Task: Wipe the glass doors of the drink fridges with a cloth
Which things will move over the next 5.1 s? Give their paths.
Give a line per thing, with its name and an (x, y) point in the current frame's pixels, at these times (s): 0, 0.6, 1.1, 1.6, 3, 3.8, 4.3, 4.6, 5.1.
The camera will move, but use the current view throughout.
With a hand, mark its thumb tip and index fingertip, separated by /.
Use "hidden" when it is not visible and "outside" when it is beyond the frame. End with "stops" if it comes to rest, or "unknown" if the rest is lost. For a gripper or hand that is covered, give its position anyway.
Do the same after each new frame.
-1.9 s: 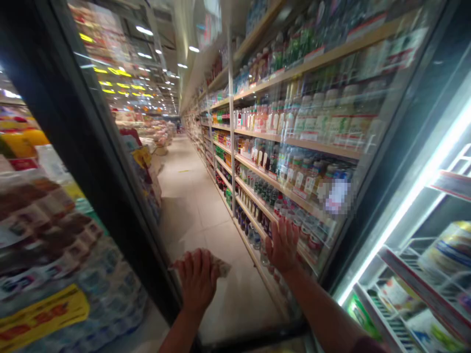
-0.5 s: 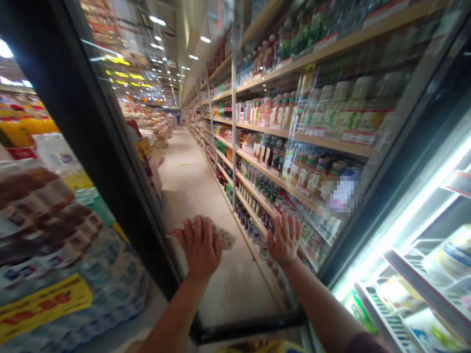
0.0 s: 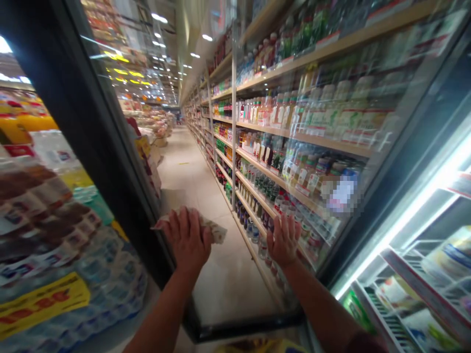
patterned beige cloth: (191, 227) (210, 239) (197, 233) (186, 245) (199, 201) (247, 209) (247, 215) (282, 228) (284, 215)
left hand: (207, 229)/(194, 212) (223, 241)/(219, 224) (213, 236)/(202, 218) (200, 246)/(189, 231) (215, 205)/(205, 183) (262, 226)/(266, 199) (240, 229)/(245, 218) (229, 221)/(226, 204) (233, 223)/(228, 207)
right hand: (269, 231)/(276, 217) (269, 231)/(277, 218) (271, 232)/(277, 217) (270, 232)/(278, 218) (269, 231)/(276, 217) (276, 235)/(277, 219) (233, 230)/(232, 205) (269, 228)/(268, 210) (260, 220)/(275, 200)

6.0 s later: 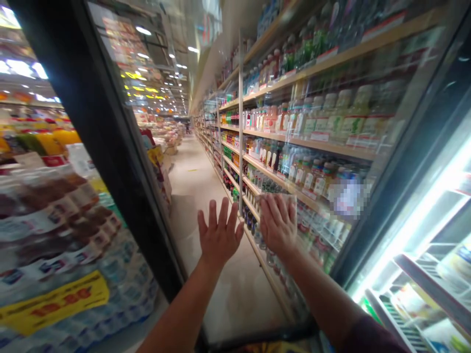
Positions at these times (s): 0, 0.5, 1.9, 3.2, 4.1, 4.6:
patterned beige cloth: (278, 211) (275, 209) (290, 202) (356, 105) (382, 41) (198, 79)
right hand: (263, 215)/(263, 196) (260, 218)/(255, 199) (271, 209)/(270, 189) (339, 107)/(364, 79) (365, 21)/outside (183, 100)/(155, 54)

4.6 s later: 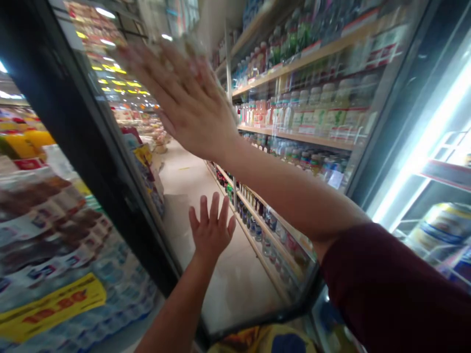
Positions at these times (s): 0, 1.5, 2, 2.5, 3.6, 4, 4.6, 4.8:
patterned beige cloth: (180, 78) (293, 125) (302, 160) (334, 180) (275, 125) (253, 61) (281, 114) (307, 81)
left hand: (233, 215)/(227, 199) (242, 154)/(231, 117) (241, 155)/(234, 115) (240, 156)/(232, 117) (239, 147)/(229, 118) stops
right hand: (167, 99)/(136, 54) (273, 147)/(271, 116) (284, 164)/(296, 136) (322, 177)/(340, 157) (259, 141)/(258, 113) (231, 69)/(225, 33) (265, 132)/(263, 102) (284, 91)/(294, 54)

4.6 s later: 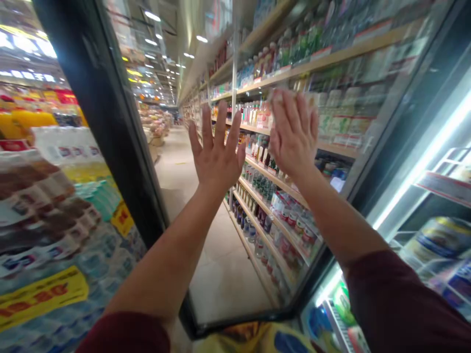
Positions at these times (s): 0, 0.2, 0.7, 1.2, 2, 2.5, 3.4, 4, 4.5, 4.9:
patterned beige cloth: (294, 114) (324, 82) (358, 116) (289, 73) (251, 92) (258, 185) (258, 216) (297, 198) (319, 202) (327, 183)
left hand: (248, 146)/(241, 113) (247, 146)/(242, 114) (250, 148)/(242, 113) (243, 153)/(240, 121) (226, 201)/(223, 180) stops
right hand: (275, 131)/(275, 100) (300, 90)/(313, 54) (342, 125)/(361, 96) (256, 91)/(269, 55) (226, 116)/(228, 83) (241, 202)/(236, 183) (244, 225)/(238, 211) (280, 204)/(289, 186) (306, 201)/(320, 184) (317, 186)/(334, 169)

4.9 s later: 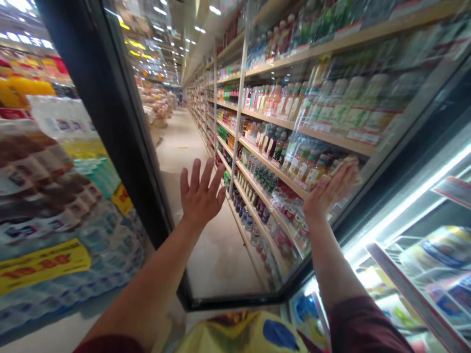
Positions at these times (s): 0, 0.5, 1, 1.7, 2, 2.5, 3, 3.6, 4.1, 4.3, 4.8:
patterned beige cloth: (336, 180) (287, 179) (245, 219) (256, 131) (255, 200) (268, 196) (231, 194) (190, 204) (190, 192) (195, 194) (194, 190)
left hand: (224, 188)/(223, 167) (225, 188)/(223, 168) (223, 189)/(222, 168) (223, 191)/(222, 170) (224, 191)/(223, 170) (224, 195)/(223, 174) (228, 206)/(234, 190) (214, 210)/(208, 190) (216, 201)/(204, 178) (220, 203)/(205, 180) (216, 198)/(201, 175)
right hand: (324, 182)/(345, 165) (267, 186)/(275, 164) (237, 227)/(227, 217) (234, 148)/(233, 116) (240, 210)/(237, 194) (250, 203)/(258, 181) (253, 211)/(258, 190) (254, 212)/(257, 195) (253, 211)/(255, 193) stops

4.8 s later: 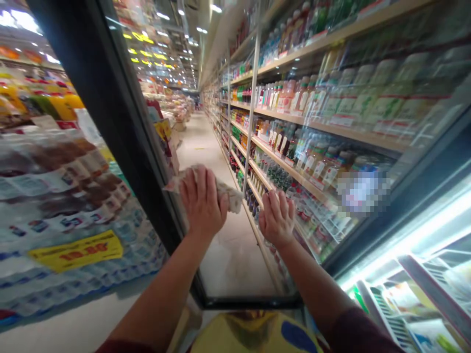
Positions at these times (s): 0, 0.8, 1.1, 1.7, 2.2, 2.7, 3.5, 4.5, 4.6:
patterned beige cloth: (204, 189) (213, 198) (218, 204) (243, 213) (230, 216) (233, 218) (203, 195) (226, 212) (218, 194)
left hand: (226, 198)/(211, 175) (230, 208)/(229, 188) (236, 209)/(226, 189) (258, 219)/(260, 202) (244, 219)/(243, 202) (247, 221)/(247, 202) (224, 202)/(214, 179) (243, 220)/(246, 203) (240, 205)/(233, 182)
right hand: (262, 211)/(262, 195) (267, 214)/(262, 198) (279, 208)/(285, 190) (274, 207)/(283, 189) (275, 207)/(285, 191) (275, 209)/(285, 192) (277, 211)/(284, 194) stops

